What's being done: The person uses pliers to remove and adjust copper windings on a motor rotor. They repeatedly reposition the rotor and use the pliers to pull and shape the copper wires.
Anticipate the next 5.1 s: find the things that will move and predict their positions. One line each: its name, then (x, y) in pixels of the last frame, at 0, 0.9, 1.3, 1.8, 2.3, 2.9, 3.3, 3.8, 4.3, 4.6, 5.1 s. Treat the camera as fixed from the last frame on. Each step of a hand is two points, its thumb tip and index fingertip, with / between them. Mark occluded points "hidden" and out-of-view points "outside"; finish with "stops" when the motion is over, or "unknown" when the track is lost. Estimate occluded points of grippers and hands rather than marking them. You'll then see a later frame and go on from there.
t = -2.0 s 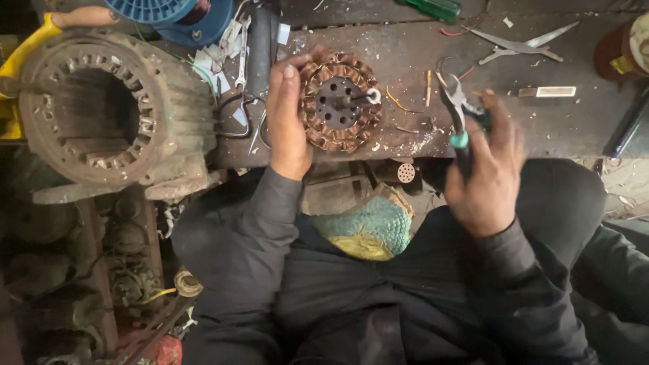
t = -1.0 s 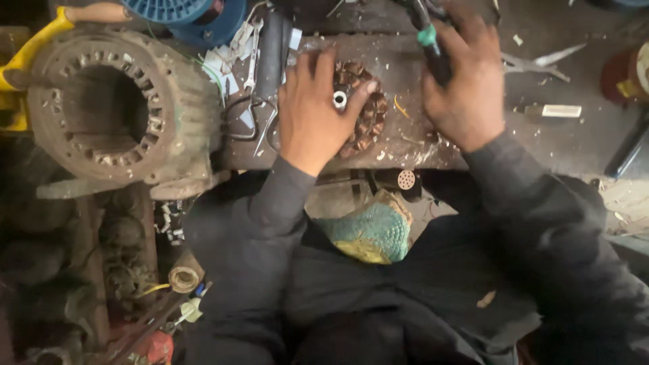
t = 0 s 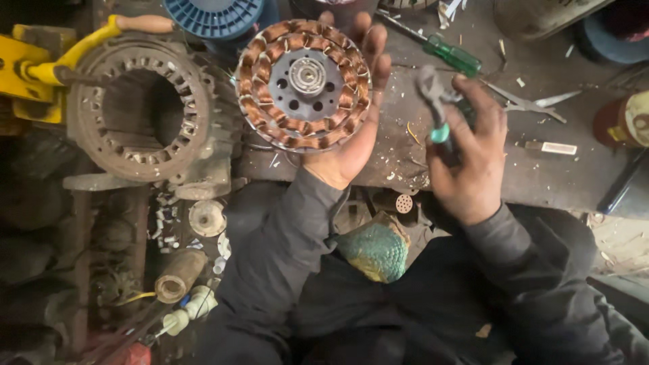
copper-wound motor rotor: (304, 85) (311, 94) (346, 110) (349, 91) (403, 48) (385, 59) (354, 36) (456, 90) (423, 111) (384, 99) (377, 107)
teal and black cutting pliers: (440, 114) (403, 149) (408, 171) (409, 162) (431, 168) (416, 170) (413, 146) (471, 154) (520, 80) (482, 109) (440, 139)
left hand: (305, 64)/(327, 29) (258, 53)/outside (299, 80)/(378, 40) (306, 55)/(357, 5) (374, 47)/(370, 9) (405, 68)/(339, 21) (364, 45)/(325, 9) (410, 69)/(410, 61) (393, 71)/(403, 78) (352, 71)/(365, 76) (361, 84)/(333, 70)
right hand: (434, 146)/(437, 103) (421, 186)/(407, 141) (412, 209)/(386, 180) (413, 198)/(388, 157) (451, 215)/(410, 192) (440, 200)/(418, 195) (416, 182)/(388, 142) (497, 112)/(474, 90) (495, 97)/(485, 69) (483, 146)/(478, 113) (451, 182)/(450, 144)

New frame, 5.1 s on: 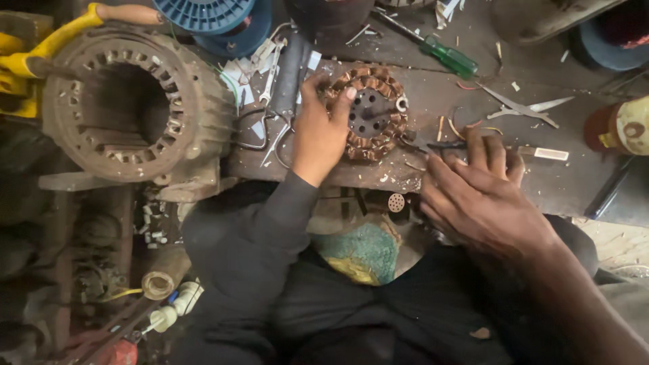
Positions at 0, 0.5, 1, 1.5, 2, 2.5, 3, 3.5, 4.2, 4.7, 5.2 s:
copper-wound motor rotor: (367, 114) (356, 113) (364, 116) (363, 124) (364, 153) (372, 165) (371, 151) (373, 151) (379, 149) (380, 155) (381, 157)
teal and black cutting pliers: (430, 149) (416, 179) (407, 178) (400, 182) (397, 205) (401, 201) (399, 206) (403, 198) (405, 199) (396, 207) (400, 202)
left hand: (351, 89)/(323, 73) (335, 105)/(308, 94) (376, 120)/(373, 68) (376, 124)/(366, 77) (380, 146)/(363, 119) (372, 164)/(366, 129) (370, 144)/(364, 114) (374, 142)/(370, 112) (381, 147)/(376, 109) (376, 149)/(376, 118) (379, 151)/(378, 115)
right hand: (439, 193)/(440, 155) (433, 212)/(430, 173) (412, 208)/(413, 170) (414, 213)/(416, 192) (392, 219)/(414, 202) (394, 211)/(406, 196) (408, 236)/(408, 213) (409, 219)/(423, 194) (390, 201)/(403, 199) (404, 233)/(404, 209) (386, 201)/(408, 197)

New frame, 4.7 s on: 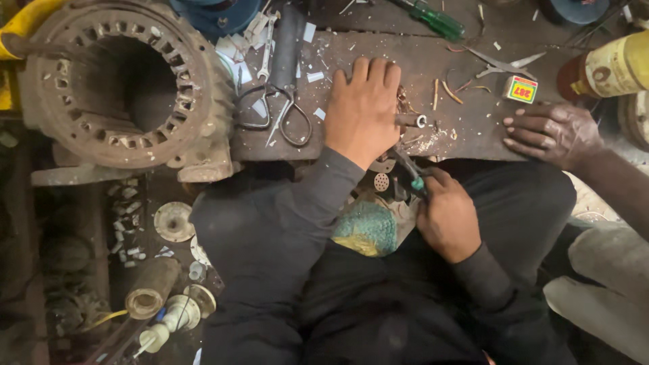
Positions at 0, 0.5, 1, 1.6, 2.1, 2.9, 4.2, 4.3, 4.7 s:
teal and black cutting pliers: (411, 172) (412, 168) (402, 173) (425, 166) (425, 164) (413, 168) stops
left hand: (387, 114)/(388, 78) (391, 115)/(390, 75) (390, 107)/(392, 80) (390, 105)/(392, 69) (383, 111)/(388, 76) (388, 121)/(400, 79) (401, 113)/(398, 89) (397, 116)/(396, 92) (394, 116)/(399, 88)
right hand: (422, 197)/(420, 173) (397, 170)/(418, 162) (388, 183)/(392, 177) (434, 199)/(433, 167) (428, 199)/(430, 163) (413, 194)/(415, 168) (405, 168)/(427, 152) (404, 166)/(423, 148) (411, 180)/(425, 149)

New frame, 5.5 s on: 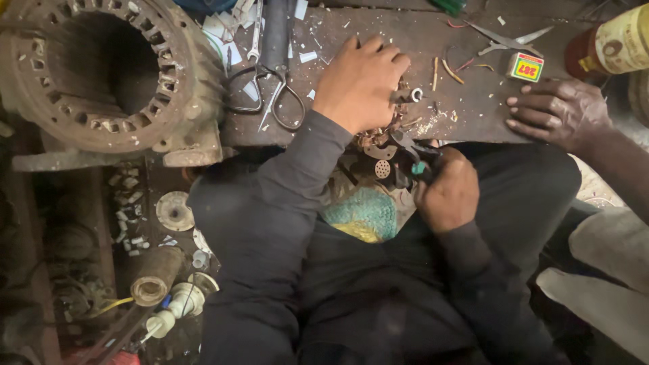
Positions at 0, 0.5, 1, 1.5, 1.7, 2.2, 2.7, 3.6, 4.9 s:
copper-wound motor rotor: (389, 103) (395, 105) (406, 106) (404, 107) (404, 108) (404, 107) (407, 109) (411, 111) (388, 50)
teal and black cutting pliers: (416, 155) (419, 151) (359, 206) (444, 162) (442, 164) (441, 160) (446, 162) (426, 160) (408, 179)
left hand: (395, 99)/(395, 72) (393, 98)/(398, 68) (407, 94)/(424, 54) (403, 101)/(423, 59) (403, 100)/(423, 59) (404, 104)/(421, 63) (407, 101)/(424, 58) (413, 108)/(420, 73) (356, 28)/outside
right hand: (422, 174)/(440, 145) (420, 157)/(432, 130) (353, 214)/(354, 200) (458, 201)/(456, 173) (453, 201)/(451, 170) (453, 194)/(445, 158) (453, 197)/(452, 158) (431, 182)/(433, 154) (402, 213)/(396, 201)

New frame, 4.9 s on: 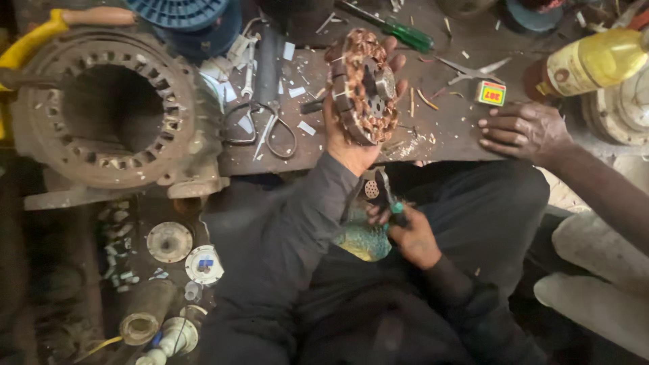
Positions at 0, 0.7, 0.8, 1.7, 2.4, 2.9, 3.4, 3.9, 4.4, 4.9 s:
copper-wound motor rotor: (363, 87) (350, 77) (349, 79) (391, 71) (355, 81) (362, 76) (346, 87) (358, 94) (374, 85) (353, 94)
teal and black cutting pliers: (390, 199) (416, 147) (416, 149) (416, 148) (417, 160) (406, 156) (404, 167) (407, 169) (465, 128) (407, 177)
left hand: (335, 71)/(367, 38) (319, 71)/(343, 37) (319, 74)/(342, 37) (410, 70)/(341, 35) (328, 64)/(333, 51) (345, 66)/(329, 51) (315, 77)/(337, 48) (325, 80)/(330, 54) (338, 76)/(365, 74) (321, 72)/(360, 50)
right hand: (387, 231)/(381, 219) (423, 189)/(418, 147) (424, 190)/(419, 146) (424, 171)/(423, 148) (421, 195)/(417, 154) (390, 188)/(372, 163) (410, 200)/(408, 164) (404, 193)/(397, 167) (468, 151)/(470, 130) (408, 206)/(401, 177)

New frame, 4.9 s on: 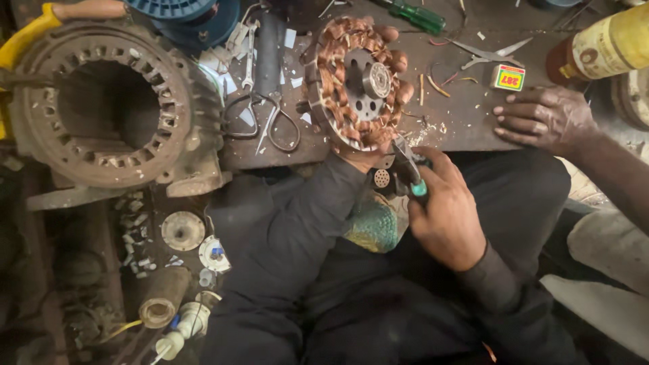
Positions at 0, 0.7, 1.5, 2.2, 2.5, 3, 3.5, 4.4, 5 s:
copper-wound motor rotor: (354, 85) (383, 105) (373, 121) (360, 110) (378, 120) (378, 124) (380, 123) (363, 104) (357, 99)
teal and black cutting pliers: (413, 171) (423, 183) (423, 176) (446, 154) (448, 149) (453, 152) (443, 145) (454, 106) (418, 108)
left hand: (320, 62)/(362, 37) (358, 79)/(398, 43) (349, 77)/(404, 58) (347, 77)/(395, 50) (390, 65)/(425, 53) (390, 77)/(424, 67) (373, 89)/(416, 76) (356, 52)/(418, 29) (355, 46)/outside
right hand: (414, 201)/(407, 171) (414, 201)/(407, 186) (422, 208)/(415, 175) (439, 177)/(442, 161) (452, 183)/(451, 146) (458, 184)/(454, 146) (447, 155)/(445, 137) (458, 127)/(453, 74) (433, 128)/(427, 111)

